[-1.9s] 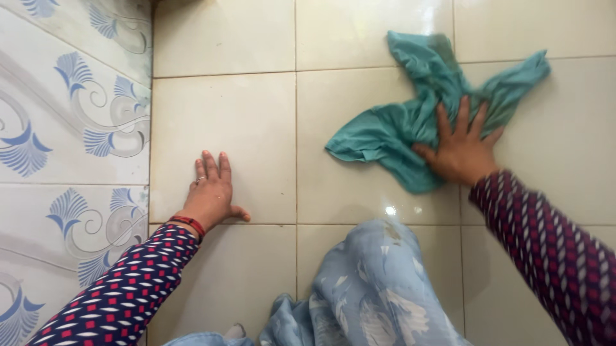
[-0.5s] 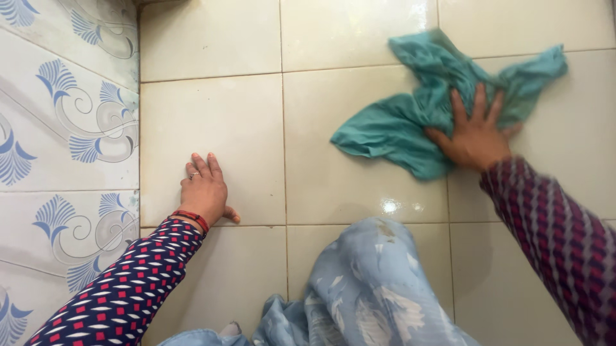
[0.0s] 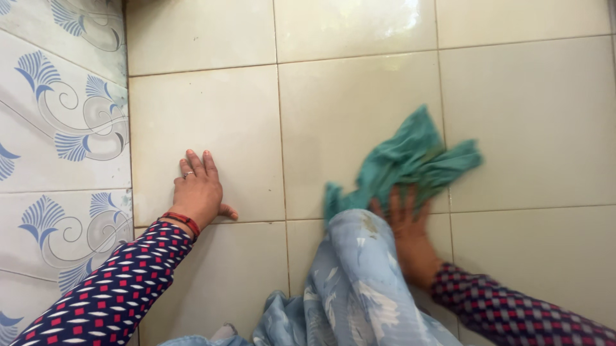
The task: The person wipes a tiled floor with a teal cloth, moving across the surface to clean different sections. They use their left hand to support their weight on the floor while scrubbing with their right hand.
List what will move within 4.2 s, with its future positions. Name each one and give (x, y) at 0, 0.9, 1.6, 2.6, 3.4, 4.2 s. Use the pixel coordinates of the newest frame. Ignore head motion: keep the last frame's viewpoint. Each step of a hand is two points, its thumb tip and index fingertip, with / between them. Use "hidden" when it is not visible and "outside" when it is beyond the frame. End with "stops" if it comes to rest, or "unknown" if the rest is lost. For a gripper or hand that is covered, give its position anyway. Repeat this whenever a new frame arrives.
teal cloth: (404, 168) (393, 90) (460, 161) (417, 84) (540, 157) (270, 190)
left hand: (237, 220)/(204, 152) (237, 225)/(207, 156) (239, 222)/(209, 154) (218, 233)/(212, 160) (219, 231)/(214, 160) (268, 258)/(262, 219)
right hand: (369, 237)/(374, 198) (384, 105)/(405, 59) (422, 234)/(436, 181) (415, 103)/(437, 61) (508, 195)/(551, 172) (288, 244)/(277, 212)

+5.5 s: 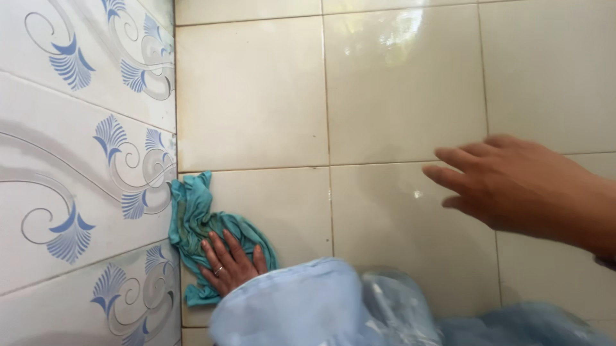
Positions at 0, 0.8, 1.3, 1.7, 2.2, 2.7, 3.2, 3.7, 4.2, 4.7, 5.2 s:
teal cloth: (214, 240) (479, 150) (425, 144) (394, 123) outside outside (500, 147) (611, 68) (599, 72) (469, 177) (555, 114)
left hand: (259, 248)/(225, 231) (498, 216)/(529, 175) (381, 183)/(391, 162) (382, 151)/(372, 120) (412, 151)/(410, 118) (417, 144)/(416, 112) (420, 145)/(420, 113) (418, 144)/(416, 111) (419, 145)/(416, 114) (420, 146)/(418, 116) (426, 143)/(423, 114)
right hand: (454, 210)/(437, 171) (581, 169)/(587, 136) (412, 225)/(405, 180) (395, 168)/(386, 134) (599, 99)/outside (593, 229)/outside (467, 186)/(489, 142) (590, 87)/outside (582, 94)/(612, 59) (456, 225)/(456, 193) (553, 111)/(578, 75)

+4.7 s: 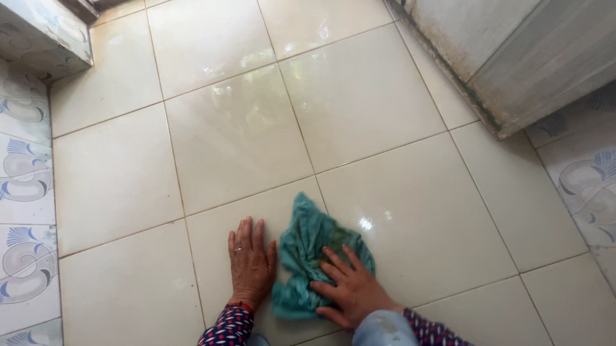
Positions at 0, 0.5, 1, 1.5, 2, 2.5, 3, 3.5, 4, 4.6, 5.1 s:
teal cloth: (318, 258) (363, 180) (449, 157) (511, 225) (489, 209) (502, 206) (511, 229) (474, 181) (448, 200) (430, 251) (496, 182)
grey door: (510, 56) (510, 56) (510, 56) (510, 56) (510, 56) (510, 56) (510, 56) outside (456, 5) (371, 54) (363, 63)
left hand: (272, 243)/(259, 221) (272, 241)/(260, 218) (275, 232)/(264, 210) (272, 229)/(259, 206) (269, 223)/(259, 199) (269, 220)/(258, 197) (271, 223)/(258, 202) (268, 226)/(254, 207) (402, 166)/(373, 121) (422, 165)/(389, 143) (405, 212)/(372, 177)
right hand: (321, 308)/(310, 276) (359, 179)/(362, 148) (456, 150)/(472, 128) (502, 248)/(530, 233) (476, 196)/(492, 164) (509, 200)/(523, 178) (494, 221)/(542, 194) (465, 157)/(492, 124) (415, 210)/(409, 177) (396, 263)/(392, 233) (476, 175)/(492, 151)

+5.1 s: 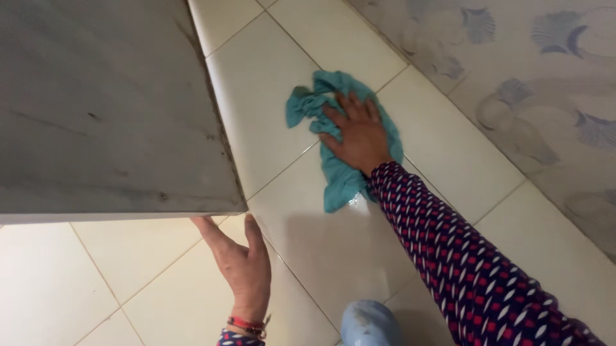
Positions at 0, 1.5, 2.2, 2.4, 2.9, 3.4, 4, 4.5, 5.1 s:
teal cloth: (344, 135) (295, 94) (441, 141) (399, 157) (279, 238) (318, 161) (425, 212) (265, 208) (83, 249)
grey door: (111, 115) outside outside outside outside (212, 48) stops
left hand: (254, 222)/(198, 211) (281, 229)/(252, 202) (246, 249)/(202, 239) (223, 221)/(163, 207) (201, 212)/(176, 177) (240, 237)/(229, 205) (169, 266)/(178, 227) (79, 332)/(82, 292) (10, 275)/outside
right hand: (322, 138)/(325, 108) (293, 103)/(294, 73) (433, 159)/(445, 125) (381, 195)/(386, 158) (277, 261)/(251, 251) (323, 172)/(331, 136) (385, 237)/(403, 206) (277, 257)/(252, 199) (88, 296)/(67, 236)

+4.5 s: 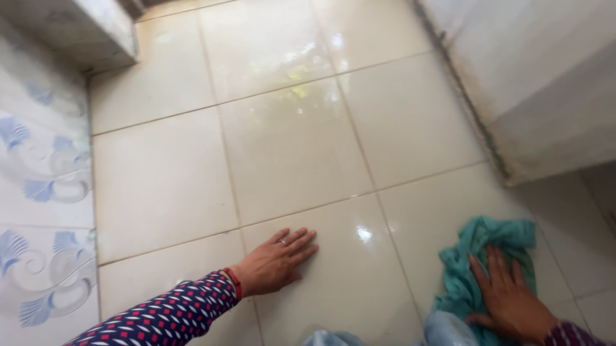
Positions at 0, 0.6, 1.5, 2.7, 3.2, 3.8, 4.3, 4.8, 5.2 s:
teal cloth: (483, 269) (318, 204) (459, 279) (349, 266) outside outside outside outside outside
left hand: (299, 276)/(315, 244) (253, 188)/(248, 164) (264, 134)/(264, 117) (267, 178)/(260, 157) (327, 219)/(320, 186) (341, 259)/(346, 196) (326, 255)/(340, 196) (322, 237)/(337, 184) (332, 214)/(342, 184)
right hand: (468, 317)/(473, 254) (300, 245)/(306, 185) (435, 289)/(484, 272) (363, 326)/(337, 282) outside outside outside outside outside

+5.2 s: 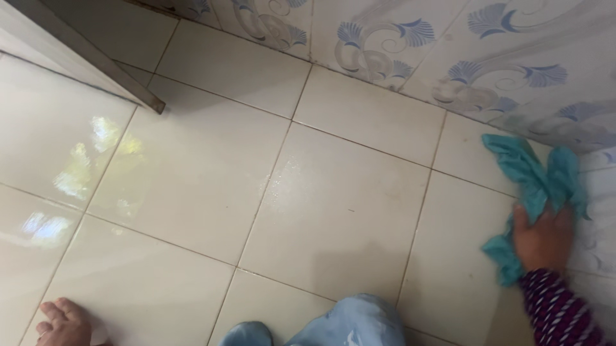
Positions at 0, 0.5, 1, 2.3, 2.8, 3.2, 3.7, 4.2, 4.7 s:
teal cloth: (534, 192) (471, 228) (320, 169) (492, 238) (498, 269) (515, 184) (380, 141) (300, 130) (185, 260)
left hand: (87, 315)/(50, 291) (123, 335)/(69, 292) (133, 339)/(74, 288) (143, 323)/(80, 282) unknown
right hand: (517, 209)/(551, 200) (430, 237)/(456, 228) (283, 196)/(302, 162) (466, 268)/(495, 245) (474, 250)/(494, 224) (497, 160)/(529, 145) (354, 125)/(377, 99) (265, 128)/(281, 96) (177, 296)/(155, 272)

